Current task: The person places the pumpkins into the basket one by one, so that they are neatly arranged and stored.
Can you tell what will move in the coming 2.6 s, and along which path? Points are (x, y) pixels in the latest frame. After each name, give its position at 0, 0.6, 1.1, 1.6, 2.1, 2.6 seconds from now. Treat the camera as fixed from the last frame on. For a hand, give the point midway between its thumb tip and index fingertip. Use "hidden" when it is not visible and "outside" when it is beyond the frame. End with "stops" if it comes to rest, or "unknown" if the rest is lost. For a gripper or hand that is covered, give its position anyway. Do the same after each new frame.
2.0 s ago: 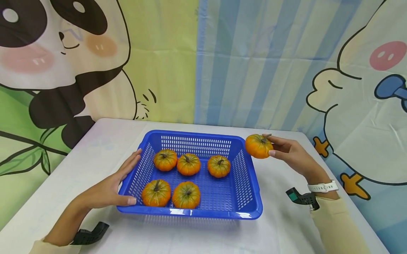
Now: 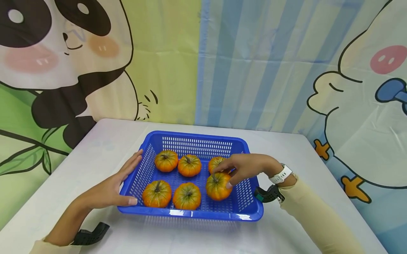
small orange pumpkin: (219, 186) (211, 190) (212, 194) (217, 197) (214, 195) (214, 195)
right hand: (217, 181) (208, 186) (210, 189) (211, 187) (209, 182) (217, 173)

